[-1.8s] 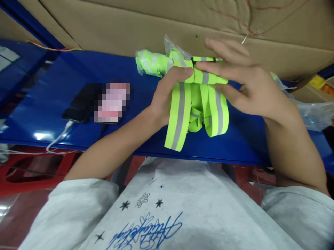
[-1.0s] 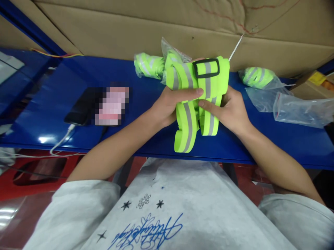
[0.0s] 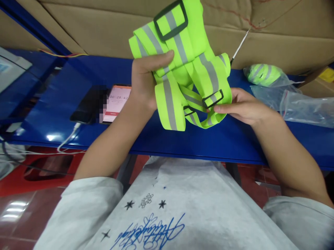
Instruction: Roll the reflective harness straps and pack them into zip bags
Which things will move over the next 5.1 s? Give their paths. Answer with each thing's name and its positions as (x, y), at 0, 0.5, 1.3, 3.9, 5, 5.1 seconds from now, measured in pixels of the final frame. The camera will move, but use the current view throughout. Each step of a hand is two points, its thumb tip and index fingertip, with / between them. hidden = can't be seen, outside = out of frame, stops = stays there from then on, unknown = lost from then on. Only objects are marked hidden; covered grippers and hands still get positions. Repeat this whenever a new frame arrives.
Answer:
neon reflective harness: (183, 66) (181, 67) (182, 61) (192, 74) (211, 88) (208, 91)
left hand: (171, 52)/(176, 21) (179, 59)/(185, 17) (178, 62)/(186, 21) unknown
right hand: (213, 112)/(210, 105) (213, 99)/(219, 77) (198, 108)/(198, 104) (193, 111)/(193, 103) (223, 83)/(223, 64) (218, 87)/(221, 64)

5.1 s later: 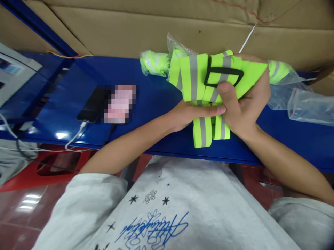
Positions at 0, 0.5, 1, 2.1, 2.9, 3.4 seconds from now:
neon reflective harness: (211, 89) (211, 98) (219, 92) (215, 98) (204, 90) (204, 88)
left hand: (232, 111)/(226, 101) (227, 119)/(227, 117) (229, 116)/(234, 111) (222, 111)/(224, 102) (213, 77)/(217, 80) (212, 92)/(218, 70)
right hand: (223, 85)/(226, 61) (214, 105)/(217, 78) (233, 97)/(228, 62) (210, 106)/(217, 84) (207, 104)/(200, 79) (222, 92)/(235, 48)

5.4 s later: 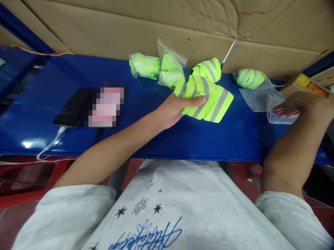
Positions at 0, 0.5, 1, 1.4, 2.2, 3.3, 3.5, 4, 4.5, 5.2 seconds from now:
neon reflective harness: (205, 99) (208, 105) (194, 85) (199, 99) (189, 88) (182, 82) (189, 84) (195, 90) (195, 91) (206, 95)
clear zip bag: (282, 111) (284, 110) (227, 88) (227, 78) (219, 65) (213, 80) (224, 90) (221, 89) (212, 88) (213, 73)
left hand: (210, 98)/(210, 89) (213, 109)/(212, 98) (196, 79)/(197, 80) (205, 92)/(204, 89) (199, 81)/(194, 77) (185, 75)/(185, 75) (193, 79)/(194, 79) (205, 97)/(201, 83) (205, 94)/(194, 79) (204, 91)/(201, 89)
right hand: (276, 107)/(276, 113) (272, 106)/(273, 110) (208, 115)/(210, 113) (211, 102)/(213, 102) (212, 90)/(209, 89) (196, 102)/(194, 101) (196, 101)/(193, 100) (207, 91)/(207, 95) (198, 99)/(207, 102) (206, 96)/(214, 92)

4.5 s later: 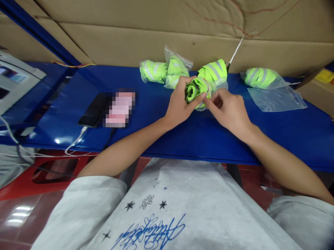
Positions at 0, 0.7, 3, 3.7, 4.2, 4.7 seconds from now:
neon reflective harness: (198, 92) (210, 96) (207, 124) (204, 123) (200, 122) (201, 127)
clear zip bag: (214, 89) (215, 74) (207, 114) (203, 115) (200, 114) (201, 118)
left hand: (208, 95)/(197, 81) (207, 92)/(205, 91) unknown
right hand: (201, 100)/(211, 103) (211, 97)/(218, 93) (220, 98)/(213, 103) (223, 98)/(225, 95) (221, 97)/(227, 104) (217, 103)/(221, 107)

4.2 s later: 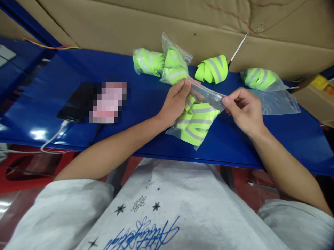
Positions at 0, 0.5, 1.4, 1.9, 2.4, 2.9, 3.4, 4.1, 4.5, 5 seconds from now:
neon reflective harness: (197, 122) (198, 127) (197, 130) (198, 133) (197, 135) (197, 136) (197, 137) (197, 139) (197, 136) (199, 130)
clear zip bag: (198, 114) (198, 118) (200, 121) (199, 124) (198, 127) (197, 128) (198, 129) (198, 133) (199, 131) (199, 126)
left hand: (193, 72)/(201, 87) (200, 79)/(206, 90) (203, 83)/(204, 92) (210, 100)/(207, 97) (210, 97)/(208, 100) (209, 92)/(207, 106) (213, 104)/(205, 108) (213, 108)/(212, 112) (207, 99)/(210, 103) (201, 93)/(207, 91)
right hand: (222, 97)/(227, 104) (217, 103)/(220, 107) (222, 100)/(224, 104) (216, 106)/(216, 107) (214, 108)/(215, 108) (211, 110)/(214, 112) (209, 115)/(213, 114) (210, 116)/(214, 115) (213, 114)/(214, 114) (216, 112)/(216, 113)

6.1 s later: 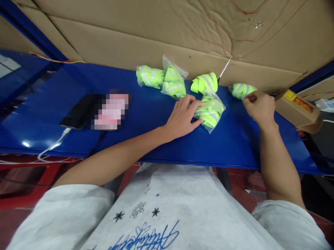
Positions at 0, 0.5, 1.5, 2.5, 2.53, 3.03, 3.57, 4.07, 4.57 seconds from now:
neon reflective harness: (211, 112) (241, 109) stops
neon reflective harness: (205, 83) (205, 83) (205, 83) (209, 101) (208, 101) (217, 97) (205, 104) (206, 108) hidden
clear zip bag: (211, 110) (240, 106) stops
clear zip bag: (271, 103) (198, 109) (165, 140) stops
left hand: (200, 120)/(201, 108) (188, 90)/(197, 99) (188, 106)/(194, 100) (205, 100)/(198, 92) (207, 100)/(202, 95) (211, 122)/(206, 101) (203, 106)/(193, 105) (198, 104)/(196, 97) unknown
right hand: (248, 101)/(246, 99) (202, 129)/(196, 129) (213, 103)/(216, 86) (212, 93)/(206, 94) (213, 92)/(206, 94) (226, 90)/(215, 89) (212, 95)/(205, 101) (219, 94)/(205, 95) (223, 98)/(216, 91)

